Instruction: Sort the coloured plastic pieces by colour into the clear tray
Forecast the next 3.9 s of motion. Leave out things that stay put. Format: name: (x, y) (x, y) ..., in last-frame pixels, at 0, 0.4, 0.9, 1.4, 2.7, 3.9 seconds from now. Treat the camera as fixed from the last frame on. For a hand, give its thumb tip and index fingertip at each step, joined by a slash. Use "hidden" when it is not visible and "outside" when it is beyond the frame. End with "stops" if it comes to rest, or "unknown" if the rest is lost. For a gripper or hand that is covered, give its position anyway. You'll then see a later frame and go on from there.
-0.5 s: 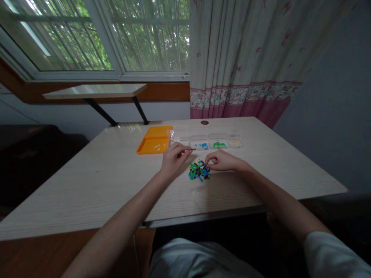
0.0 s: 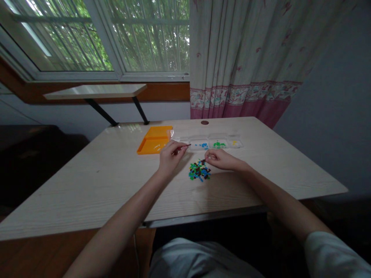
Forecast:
dark brown plastic piece: (189, 144) (173, 141) hidden hidden hidden hidden
dark brown plastic piece: (204, 161) (204, 153) (202, 154) (199, 156) (190, 145) hidden
left hand: (186, 148)/(187, 147) (171, 143)/(172, 142) (190, 156)/(192, 152) (196, 159)/(198, 157) (188, 148)/(188, 145) (198, 160)/(198, 161)
right hand: (207, 161)/(206, 161) (207, 154)/(206, 153) (205, 155)/(204, 156) (201, 156)/(202, 159) (204, 174)/(203, 172) (201, 160)/(201, 159)

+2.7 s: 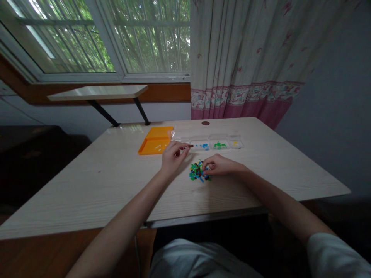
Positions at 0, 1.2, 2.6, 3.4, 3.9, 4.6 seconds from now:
blue plastic piece: hidden (199, 160) (207, 148) hidden hidden hidden
left hand: (189, 149)/(189, 146) (199, 161)/(199, 162) (191, 164)/(195, 165) (190, 167)/(195, 164) (190, 165)/(191, 167) (196, 159)/(196, 162)
right hand: (205, 175)/(204, 173) (202, 161)/(202, 159) (209, 151)/(207, 148) (209, 145)/(208, 142) (203, 159)/(202, 159) (199, 163)/(199, 160)

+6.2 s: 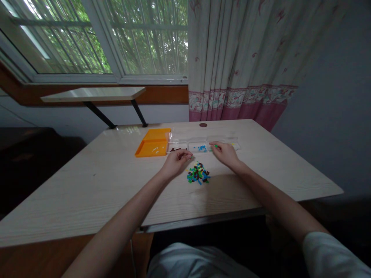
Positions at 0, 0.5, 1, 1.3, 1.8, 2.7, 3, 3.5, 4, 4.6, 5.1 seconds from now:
green plastic piece: (193, 158) (195, 158) (198, 156) (217, 145) (218, 145) hidden hidden hidden hidden hidden hidden
green plastic piece: hidden hidden hidden hidden hidden (194, 161) (196, 159) (196, 161) (196, 160) (213, 151) (214, 147)
left hand: (192, 156)/(192, 156) (195, 158)/(194, 154) (195, 161)/(194, 159) (193, 181)/(193, 178) (191, 180)/(193, 180) (193, 163)/(193, 163) (195, 160)/(193, 158) (196, 162)/(193, 160) (195, 161)/(193, 160) (184, 171)/(186, 172) (183, 171)/(186, 171)
right hand: (212, 146)/(210, 145) (196, 161)/(194, 158) (200, 157)/(199, 156) (213, 146)/(211, 144) (213, 146)/(212, 144) (217, 146)/(214, 144) (199, 161)/(197, 157) (198, 164)/(195, 161) (199, 162)/(197, 159) (208, 152)/(206, 149) (210, 149)/(208, 146)

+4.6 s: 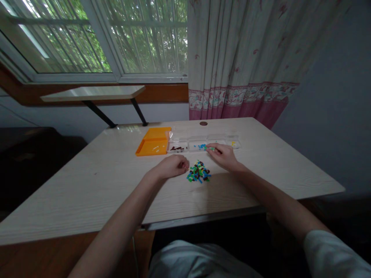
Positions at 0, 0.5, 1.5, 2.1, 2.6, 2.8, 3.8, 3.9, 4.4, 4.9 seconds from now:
small yellow plastic piece: hidden hidden (197, 158) (197, 159) (197, 159) (202, 154) (232, 140) (234, 143) hidden hidden
left hand: (185, 169)/(186, 170) (184, 170)/(186, 169) (196, 160)/(196, 159) (197, 161)/(196, 160) (197, 161)/(195, 160) (193, 159)/(194, 159) (189, 162)/(190, 161) (189, 162)/(189, 161) (189, 162)/(189, 163) (192, 162)/(193, 162)
right hand: (208, 150)/(206, 147) (210, 147)/(208, 144) (199, 160)/(198, 158) (199, 161)/(197, 160) (200, 160)/(198, 159) (203, 157)/(201, 156) (232, 140)/(231, 139) (236, 141)/(235, 141) (221, 144)/(219, 144) (202, 163)/(199, 161)

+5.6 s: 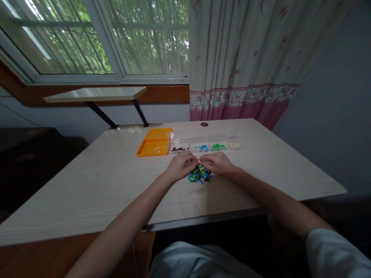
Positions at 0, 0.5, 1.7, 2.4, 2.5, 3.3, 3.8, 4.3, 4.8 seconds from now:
small white plastic piece: (199, 161) (199, 159) (159, 147) hidden hidden hidden hidden hidden hidden
dark brown plastic piece: hidden hidden hidden hidden hidden (199, 159) (192, 150) (190, 148) (177, 145)
left hand: (197, 162)/(198, 162) (197, 161)/(198, 161) (158, 147)/(156, 147) (192, 161)/(195, 161) (192, 161)/(195, 161) (197, 162)/(198, 161) (190, 153)/(190, 151) (188, 151)/(188, 149) (178, 147)/(178, 146)

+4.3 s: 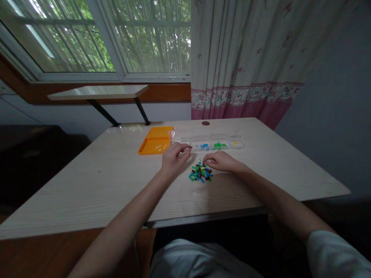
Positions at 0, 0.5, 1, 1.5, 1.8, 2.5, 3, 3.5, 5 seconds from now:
dark brown plastic piece: (191, 147) (178, 143) hidden hidden hidden hidden hidden hidden hidden
dark brown plastic piece: (204, 163) (203, 159) (200, 156) (197, 153) (193, 146) (188, 145) hidden hidden hidden
left hand: (189, 150)/(189, 147) (179, 145)/(179, 144) (198, 159)/(199, 157) (195, 155)/(196, 153) (192, 150)/(192, 148) (188, 147)/(187, 146) (188, 151)/(189, 150) (199, 160)/(198, 157) (193, 153)/(192, 149)
right hand: (207, 162)/(203, 163) (206, 158)/(204, 158) (202, 157)/(201, 156) (203, 157)/(200, 156) (203, 161)/(199, 161) (204, 159)/(202, 158) (204, 154)/(204, 156) (200, 157)/(201, 159) (204, 161)/(203, 161)

